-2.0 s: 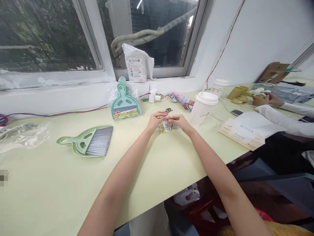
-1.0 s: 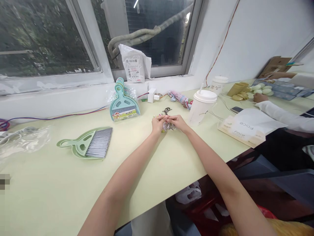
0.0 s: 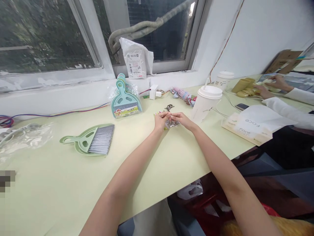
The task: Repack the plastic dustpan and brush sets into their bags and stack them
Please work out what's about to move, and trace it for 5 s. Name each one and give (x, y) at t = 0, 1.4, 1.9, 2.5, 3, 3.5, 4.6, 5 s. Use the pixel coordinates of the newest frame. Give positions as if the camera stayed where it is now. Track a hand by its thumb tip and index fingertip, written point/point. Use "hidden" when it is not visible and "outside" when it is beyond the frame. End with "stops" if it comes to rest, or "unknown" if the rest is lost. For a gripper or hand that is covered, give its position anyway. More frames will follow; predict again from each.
small metal keyring clasp: (169, 115) (180, 106) (182, 107) hidden hidden hidden hidden hidden
small metal keyring clasp: hidden hidden hidden hidden (172, 124) (169, 116) stops
left hand: (174, 112)/(172, 118) (148, 111)/(150, 111) (149, 112)/(151, 112) (150, 112)/(152, 112) (151, 112)/(153, 113) (170, 118)/(169, 114) (167, 114)/(169, 113) (169, 114)/(169, 111)
right hand: (170, 116)/(170, 122) (180, 106)/(179, 106) (181, 106)/(181, 107) (177, 113)/(174, 113) (173, 125)/(173, 126) (169, 116)/(170, 118) (166, 116)/(165, 120) (167, 114)/(165, 117)

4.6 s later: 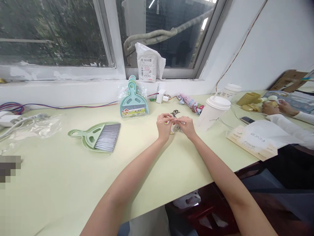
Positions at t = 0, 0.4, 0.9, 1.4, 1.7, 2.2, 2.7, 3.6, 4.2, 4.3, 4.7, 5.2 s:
right hand: (174, 120)/(172, 124) (175, 119)/(173, 121) (175, 119)/(173, 120) (175, 119)/(172, 124) (177, 119)/(175, 124) (178, 119)/(175, 124) (177, 120)/(175, 125) (177, 120)/(176, 125) (175, 119)/(173, 124) (175, 120)/(173, 123) (175, 119)/(172, 121) (177, 117)/(175, 118)

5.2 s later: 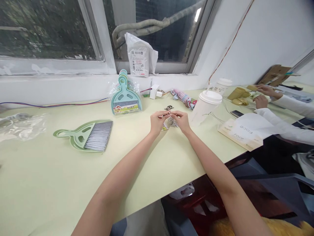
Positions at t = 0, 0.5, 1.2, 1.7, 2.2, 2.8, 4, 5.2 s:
left hand: (171, 114)/(171, 112) (168, 113)/(169, 112) (171, 116)/(173, 117) (170, 116)/(171, 117) (169, 116)/(172, 117) (168, 115)/(171, 117) (164, 115)/(169, 115) (173, 115)/(173, 120)

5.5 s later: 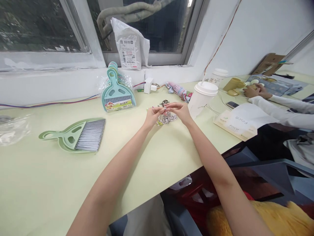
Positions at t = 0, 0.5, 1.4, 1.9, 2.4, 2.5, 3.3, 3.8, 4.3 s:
left hand: (167, 109)/(167, 115) (166, 109)/(164, 115) (167, 112)/(166, 118) (167, 112)/(165, 119) (166, 111)/(163, 118) (166, 111)/(164, 118) (167, 110)/(166, 117) (164, 109)/(167, 114) (160, 108)/(162, 108)
right hand: (167, 110)/(166, 107) (164, 108)/(163, 107) (166, 111)/(163, 111) (166, 111)/(163, 111) (166, 111)/(163, 110) (166, 111)/(163, 110) (165, 109)/(163, 109) (165, 109)/(163, 107) (161, 110)/(159, 105)

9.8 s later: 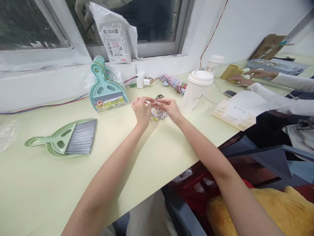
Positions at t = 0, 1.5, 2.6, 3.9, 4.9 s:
left hand: (152, 102)/(154, 102) (158, 102)/(159, 102) (155, 100)/(156, 102) (157, 99)/(157, 98) (164, 103)/(164, 102)
right hand: (156, 103)/(155, 102) (158, 103)/(160, 102) (157, 104)/(155, 109) (155, 103)/(153, 106) (158, 99)/(156, 99)

